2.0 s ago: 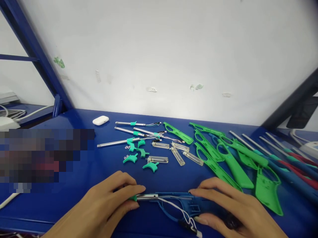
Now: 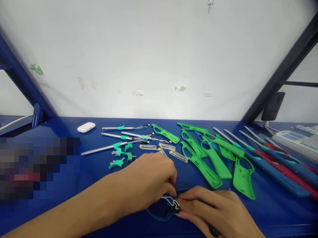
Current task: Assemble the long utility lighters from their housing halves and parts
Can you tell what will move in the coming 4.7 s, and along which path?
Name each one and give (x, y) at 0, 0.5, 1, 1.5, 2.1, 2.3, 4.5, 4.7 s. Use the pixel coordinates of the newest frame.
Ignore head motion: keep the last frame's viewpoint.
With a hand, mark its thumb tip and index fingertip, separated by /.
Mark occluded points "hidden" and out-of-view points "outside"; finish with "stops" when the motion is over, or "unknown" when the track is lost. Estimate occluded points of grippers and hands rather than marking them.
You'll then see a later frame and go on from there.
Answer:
right hand: (182, 212)/(178, 212) (182, 212)/(174, 212) (182, 212)/(173, 210) (183, 210)/(173, 207) (184, 211)/(174, 208) (184, 212)/(175, 208) (184, 212)/(171, 206) (183, 211)/(172, 206)

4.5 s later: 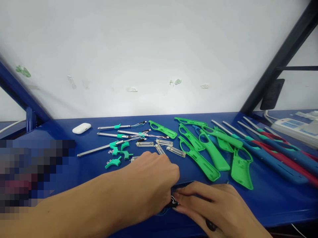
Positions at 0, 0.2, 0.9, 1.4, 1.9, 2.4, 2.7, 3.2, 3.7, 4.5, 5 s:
blue lighter housing half: (166, 209) (165, 205) (167, 198) (167, 197) (166, 198) (165, 198) (166, 197) (167, 198) (168, 197) (170, 199) (169, 200)
metal lighter barrel with teal collar and wires: hidden hidden (114, 203) (113, 203) (113, 203) (112, 203) (113, 203) (81, 211) (81, 209) (85, 222) (81, 223)
teal plastic trigger: hidden hidden (134, 167) (134, 167) (134, 167) (136, 167) (133, 173) (156, 202) (156, 198) (163, 198) (161, 198)
small screwdriver with purple handle: (211, 225) (211, 225) (211, 222) (213, 222) (213, 224) (210, 221) (210, 221) (210, 221) (210, 221) (209, 218) (210, 222)
left hand: (173, 190)/(171, 182) (160, 182)/(163, 192) (151, 151)/(150, 159) (149, 134)/(149, 126) (132, 143)/(135, 147) (129, 165)/(132, 166) (125, 171)/(131, 174) (135, 195)/(151, 199) (136, 192)/(151, 196) (146, 190)/(156, 195) (134, 191)/(158, 189)
right hand: (181, 207)/(169, 201) (180, 206)/(170, 201) (182, 202)/(170, 202) (182, 206)/(170, 200) (184, 205)/(170, 200) (190, 202)/(173, 200) (186, 197)/(172, 202) (185, 199)/(174, 201) (193, 193)/(174, 201) (187, 194)/(171, 200) (194, 195)/(170, 203)

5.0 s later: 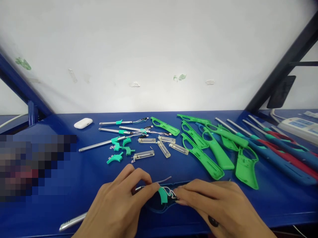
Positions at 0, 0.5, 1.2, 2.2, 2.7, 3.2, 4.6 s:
blue lighter housing half: (171, 197) (170, 198) (171, 198) (170, 198) (166, 199) (165, 199) (162, 204)
metal lighter barrel with teal collar and wires: (82, 218) (78, 222) (77, 223) (78, 224) (135, 200) (114, 204) (92, 203)
teal plastic trigger: (163, 195) (163, 196) (163, 198) (162, 198) (161, 199) (161, 199) (161, 202)
small screwdriver with purple handle: (213, 221) (213, 219) (212, 219) (213, 226) (213, 226) (213, 225) (203, 219)
right hand: (197, 192)/(172, 200) (193, 190)/(171, 197) (191, 191)/(171, 197) (184, 209)/(172, 197) stops

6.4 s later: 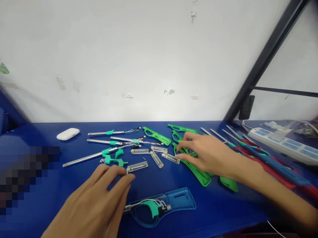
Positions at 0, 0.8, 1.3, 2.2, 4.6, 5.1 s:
clear plastic fuel tank: (171, 158) (167, 170) (156, 182) (153, 185) (160, 193) (161, 195)
small white plastic lever: hidden (126, 173) (129, 176) (138, 182) (148, 201) (154, 205)
small screwdriver with purple handle: hidden (184, 168) (173, 181) hidden (162, 180) (162, 180)
right hand: (178, 155)/(179, 152) (172, 171)/(169, 170) (162, 182)/(159, 182) (156, 190)/(153, 186) (158, 190)/(167, 189) (164, 186)/(172, 196)

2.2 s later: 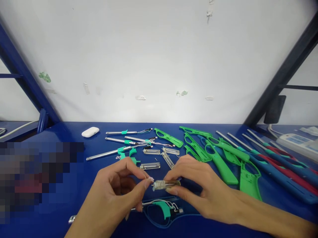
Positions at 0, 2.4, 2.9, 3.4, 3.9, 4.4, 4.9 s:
metal lighter barrel with teal collar and wires: (132, 210) (132, 210) (132, 210) (132, 210) (113, 211) stops
clear plastic fuel tank: (165, 184) (172, 194) (174, 196) (185, 159) (182, 199) (184, 182) (184, 179)
small white plastic lever: (151, 180) (161, 200) (166, 204) (182, 159) (177, 210) (176, 191) (175, 185)
right hand: (168, 190)/(166, 186) (170, 190)/(179, 191) (177, 187)/(184, 199) (190, 159)/(185, 164) (178, 194)/(172, 194) (178, 189)/(175, 186) (178, 185)/(177, 187)

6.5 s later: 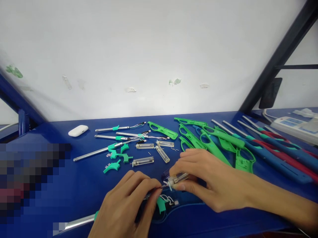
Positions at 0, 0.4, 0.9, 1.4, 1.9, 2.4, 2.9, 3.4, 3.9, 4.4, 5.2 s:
metal lighter barrel with teal collar and wires: (96, 216) (96, 216) (96, 215) (97, 215) (97, 216) (97, 216) (97, 216) (100, 216) (103, 214) (98, 215) (92, 219)
clear plastic fuel tank: (178, 178) (178, 179) (177, 180) (177, 183) (177, 182) (176, 179) (178, 177) (181, 185) (180, 193) (182, 195) (180, 195)
small white plastic lever: (169, 184) (169, 184) (167, 186) (166, 188) (166, 187) (166, 184) (170, 181) (173, 190) (173, 195) stops
left hand: (153, 188)/(163, 191) (153, 188)/(163, 190) (152, 189)/(163, 191) (152, 190)/(163, 193) (154, 187)/(163, 189) (153, 188)/(164, 187) (152, 187)/(164, 185) (161, 197)/(168, 196) (168, 201)/(171, 204) (164, 201)/(162, 186) (172, 198)/(161, 184)
right hand: (174, 185)/(173, 186) (173, 185)/(171, 184) (173, 187)/(169, 185) (172, 188)/(168, 187) (170, 191)/(168, 186) (172, 186)/(163, 178) (173, 178)/(174, 181) (176, 187)/(179, 189) (176, 197)/(184, 196) (183, 201)/(176, 200) (183, 200)/(173, 198)

